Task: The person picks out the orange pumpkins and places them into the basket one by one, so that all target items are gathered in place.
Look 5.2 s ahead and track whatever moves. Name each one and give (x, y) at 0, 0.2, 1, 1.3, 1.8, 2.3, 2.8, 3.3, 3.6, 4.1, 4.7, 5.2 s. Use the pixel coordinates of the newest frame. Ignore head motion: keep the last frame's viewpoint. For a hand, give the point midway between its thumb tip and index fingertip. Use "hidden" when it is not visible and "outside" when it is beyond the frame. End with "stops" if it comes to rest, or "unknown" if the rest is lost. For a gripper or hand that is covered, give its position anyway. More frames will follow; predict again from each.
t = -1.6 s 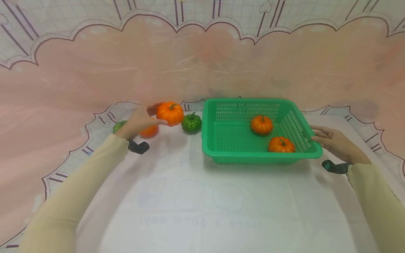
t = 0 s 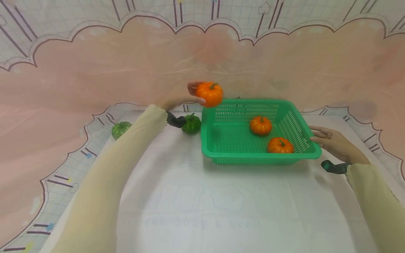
orange pumpkin: hidden hidden hidden (243, 105) (250, 111) (250, 116) (248, 119) (248, 120) (250, 121) (253, 123) (253, 126) (255, 130)

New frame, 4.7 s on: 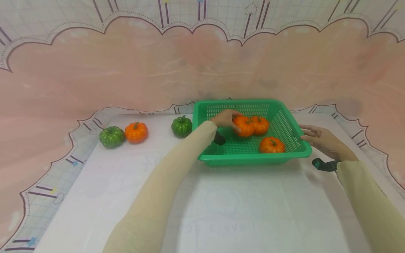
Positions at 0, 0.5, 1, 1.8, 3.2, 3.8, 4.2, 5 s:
orange pumpkin: (244, 126) (246, 131) (249, 135) stops
left hand: (238, 123) (241, 127) (244, 131) (246, 132) (243, 133) (246, 126) (245, 119) (244, 110)

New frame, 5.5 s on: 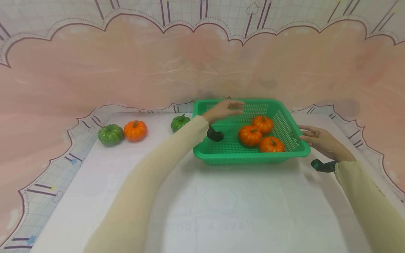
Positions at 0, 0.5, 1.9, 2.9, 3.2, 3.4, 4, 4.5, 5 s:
left hand: (240, 108) (234, 111) (164, 97) (128, 107) (126, 113) (126, 116) (126, 121) (126, 123) (127, 124)

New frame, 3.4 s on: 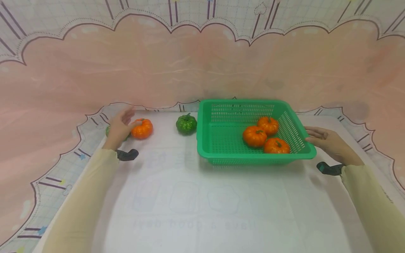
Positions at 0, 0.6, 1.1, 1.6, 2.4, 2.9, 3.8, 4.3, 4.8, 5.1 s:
left hand: (133, 114) (133, 119) (133, 121) (134, 122) (135, 123) (136, 125) (138, 127) stops

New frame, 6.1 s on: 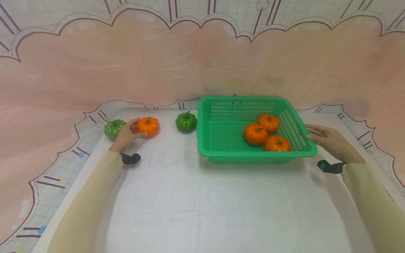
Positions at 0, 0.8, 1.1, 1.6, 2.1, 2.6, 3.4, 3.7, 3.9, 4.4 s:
orange pumpkin: (148, 127) (150, 127) (150, 127) (150, 127) (149, 128) (150, 127) (147, 125) (147, 122) (147, 120) (150, 117)

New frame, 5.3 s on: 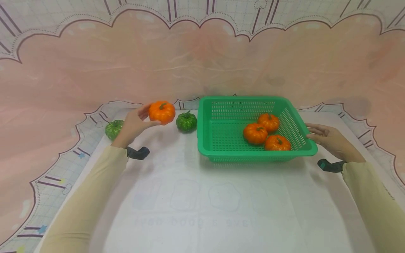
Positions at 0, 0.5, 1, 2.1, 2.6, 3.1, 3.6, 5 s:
orange pumpkin: (162, 112) (170, 105) (180, 100) hidden hidden (221, 99) (229, 103) (235, 117)
left hand: (154, 112) (162, 105) (172, 98) unknown

